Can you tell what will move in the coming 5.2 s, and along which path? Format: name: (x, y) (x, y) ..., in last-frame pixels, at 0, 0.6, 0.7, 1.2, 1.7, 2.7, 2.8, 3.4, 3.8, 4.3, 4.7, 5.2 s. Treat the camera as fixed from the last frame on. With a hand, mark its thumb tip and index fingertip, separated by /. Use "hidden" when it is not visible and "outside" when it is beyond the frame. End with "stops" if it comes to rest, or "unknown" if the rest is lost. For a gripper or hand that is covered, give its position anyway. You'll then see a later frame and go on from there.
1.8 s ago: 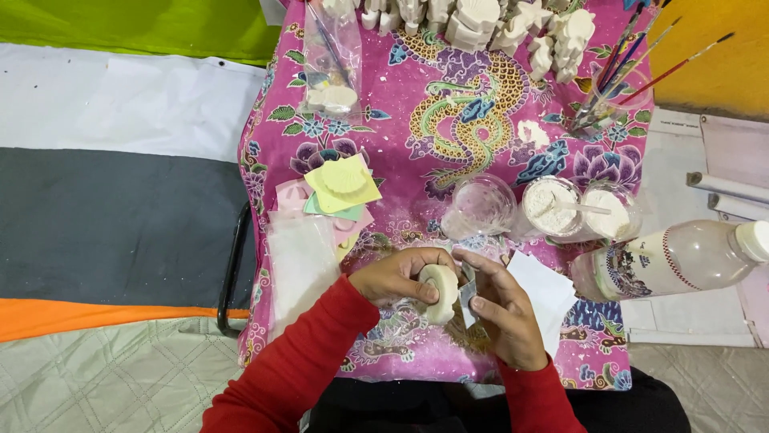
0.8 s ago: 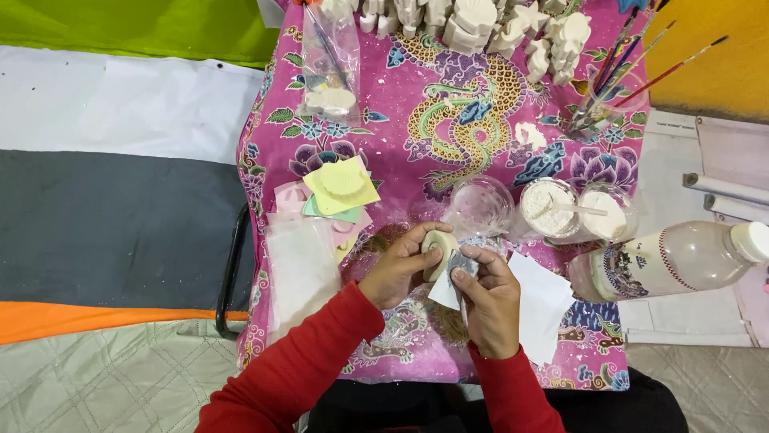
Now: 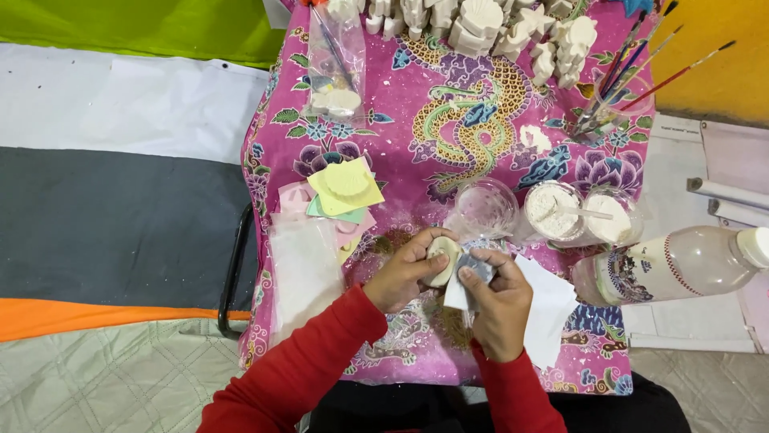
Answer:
folded grey sandpaper: (466, 280) (465, 279) (453, 285) (456, 268) (461, 274) (460, 281) (465, 279) (470, 273) (469, 274) (457, 275) stops
left hand: (446, 262)/(454, 236) (444, 257)/(451, 233) (440, 250)/(449, 230) (435, 240)/(444, 224) (442, 247)/(450, 228) (443, 251)/(446, 232) (443, 254)/(447, 236) (447, 257)/(450, 240) (447, 261)/(451, 243) (439, 247)/(431, 225) (443, 243)/(444, 217) (438, 250)/(442, 220)
right hand: (464, 274)/(474, 251) (459, 275)/(474, 252) (447, 278)/(459, 258) (449, 257)/(462, 243) (452, 262)/(467, 245) (456, 276)/(470, 256) (463, 272)/(475, 252) (462, 262)/(475, 246) (462, 260)/(474, 244) (449, 265)/(465, 249) (452, 261)/(465, 247) (454, 269)/(466, 248)

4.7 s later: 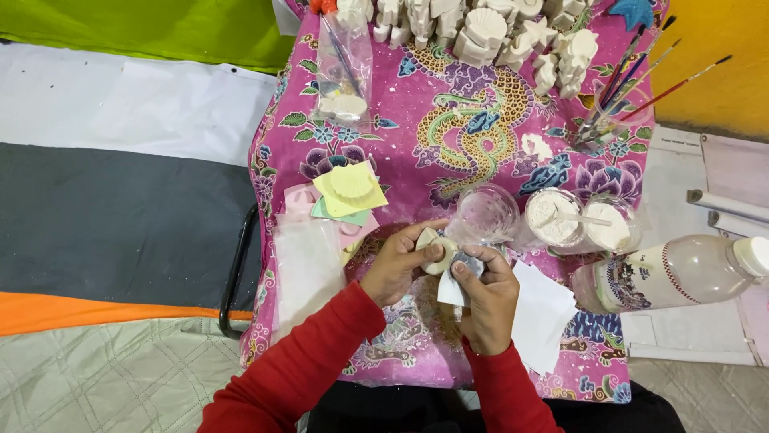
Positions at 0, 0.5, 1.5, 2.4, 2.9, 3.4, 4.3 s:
white plaster spiral shell: (436, 253) (437, 251) (438, 268) (437, 288) stops
left hand: (445, 246)/(445, 220) (439, 252)/(444, 223) (447, 271)/(450, 244) (445, 283)/(453, 264) (441, 282)/(449, 267) (441, 281)/(451, 269) (448, 284)/(455, 264)
right hand: (453, 263)/(466, 250) (455, 272)/(467, 251) (451, 277)/(462, 260) (457, 278)/(463, 263) (459, 283)/(458, 271) (460, 279)/(456, 271) (460, 270)/(466, 260)

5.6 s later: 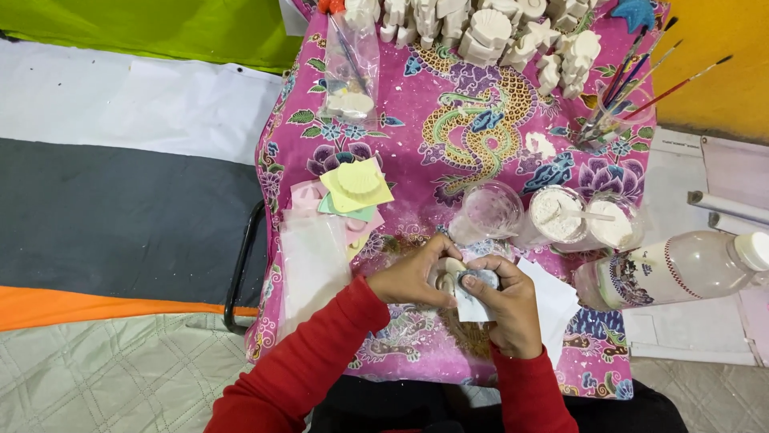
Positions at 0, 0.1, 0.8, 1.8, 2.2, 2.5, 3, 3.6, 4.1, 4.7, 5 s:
white plaster spiral shell: (447, 278) (447, 278) (452, 288) (419, 259) (423, 262) (419, 256) (415, 251) (414, 252) (412, 243) (410, 242) (416, 248)
folded grey sandpaper: (476, 293) (477, 294) (478, 289) (440, 257) (445, 254) (440, 260) (431, 267) (436, 263) (440, 273) (432, 254) (422, 264)
left hand: (452, 305)/(455, 258) (450, 304)/(455, 258) (443, 312)/(457, 259) (414, 216)/(440, 234) (424, 221)/(444, 238) (415, 218)/(441, 231) (405, 214)/(434, 226) (402, 215)/(431, 226) (392, 207)/(424, 216) (396, 209)/(423, 222) (412, 218)/(438, 231)
right hand: (462, 277)/(472, 265) (466, 276)/(475, 265) (465, 267)/(474, 258) (429, 245)/(440, 239) (432, 238)/(444, 233) (429, 245)/(442, 241) (421, 250)/(431, 246) (426, 246)/(435, 240) (422, 261)/(434, 245) (433, 282)/(421, 247) (429, 280)/(421, 263)

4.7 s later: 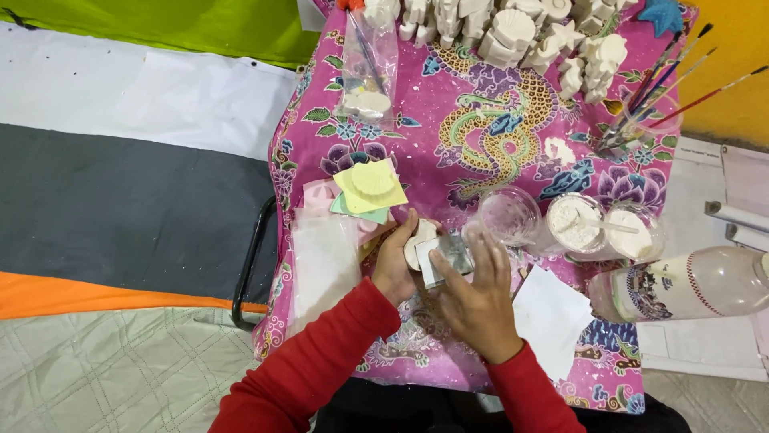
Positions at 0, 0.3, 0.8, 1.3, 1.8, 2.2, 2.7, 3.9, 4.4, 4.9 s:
folded grey sandpaper: (443, 259) (433, 269) (432, 277) (428, 257) (426, 255) (416, 244) (416, 230) (422, 234) (418, 271) (420, 259)
left hand: (408, 211)/(435, 226) (423, 222)/(450, 235) (418, 217)/(444, 223) (421, 220)/(448, 226) (422, 215)/(440, 223) (407, 209)/(422, 216) (400, 210)/(413, 214) (404, 215)/(416, 217) (394, 212)/(410, 214) (410, 225)/(414, 217)
right hand: (443, 287)/(432, 252) (439, 285)/(432, 268) (438, 283)/(431, 264) (436, 273)/(428, 248) (434, 267)/(419, 249) (416, 256)/(403, 239) (426, 232)/(414, 212) (421, 246)/(420, 219) (431, 283)/(416, 260) (424, 272)/(420, 251)

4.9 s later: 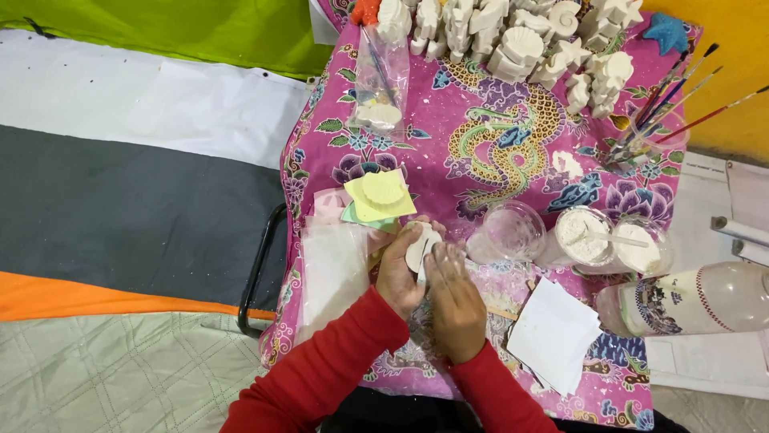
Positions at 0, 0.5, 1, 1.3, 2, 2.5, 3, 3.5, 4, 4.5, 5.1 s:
white plaster spiral shell: (421, 247) (418, 244) (435, 247) (434, 247) (442, 259) (440, 261) (439, 245) (430, 236) (431, 242) (435, 245) (437, 246)
folded grey sandpaper: (428, 265) (428, 279) (453, 243) (439, 270) (454, 246) (452, 258) (431, 275) (427, 263) (439, 244) (432, 250) (431, 260)
left hand: (417, 231)/(422, 223) (408, 225)/(416, 217) (420, 223)/(441, 225) (426, 227)/(436, 223) (442, 241)/(443, 235) (440, 239)/(446, 237) (414, 226)/(446, 228) (407, 219)/(437, 225) (412, 215)/(444, 224) (420, 219)/(447, 230) (422, 227)/(448, 236)
right hand: (431, 277)/(428, 257) (432, 292)/(427, 271) (445, 260)/(451, 234) (443, 277)/(441, 259) (469, 265)/(457, 240) (462, 280)/(456, 255) (434, 286)/(432, 266) (434, 274)/(422, 255) (449, 253)/(438, 235) (443, 258)/(429, 240) (436, 276)/(428, 254)

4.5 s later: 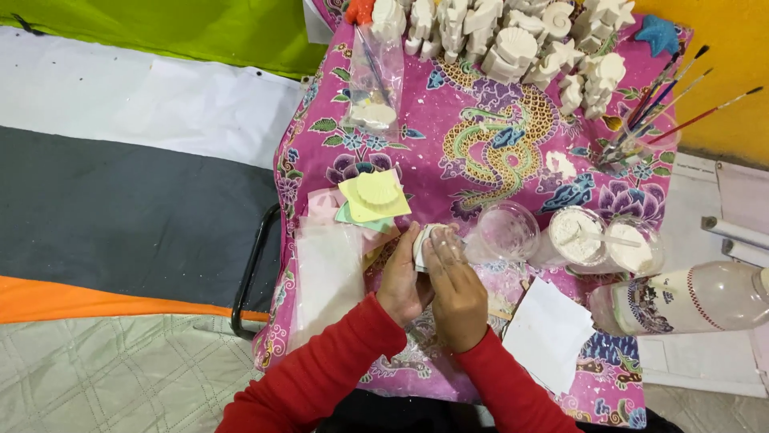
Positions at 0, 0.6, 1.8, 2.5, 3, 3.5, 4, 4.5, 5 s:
white plaster spiral shell: (429, 245) (431, 246) (434, 230) (429, 224) (434, 232) (454, 239) (462, 243) (467, 258) (467, 257)
folded grey sandpaper: (427, 250) (425, 260) (451, 242) (422, 248) (426, 265) (464, 227) (483, 240) (487, 254) (487, 251)
left hand: (414, 219)/(441, 230) (416, 227)/(442, 235) (421, 216)/(430, 207) (406, 217)/(426, 194) (417, 222)/(437, 203) (464, 265)/(456, 210) (475, 277)/(458, 212) (472, 294)/(468, 227) (470, 291)/(468, 229)
right hand: (437, 258)/(423, 240) (431, 276)/(422, 254) (469, 261)/(451, 239) (435, 257)/(418, 238) (439, 282)/(424, 260) (486, 239)/(462, 219) (486, 252)/(479, 238) (495, 267)/(488, 257) (496, 258)/(488, 248)

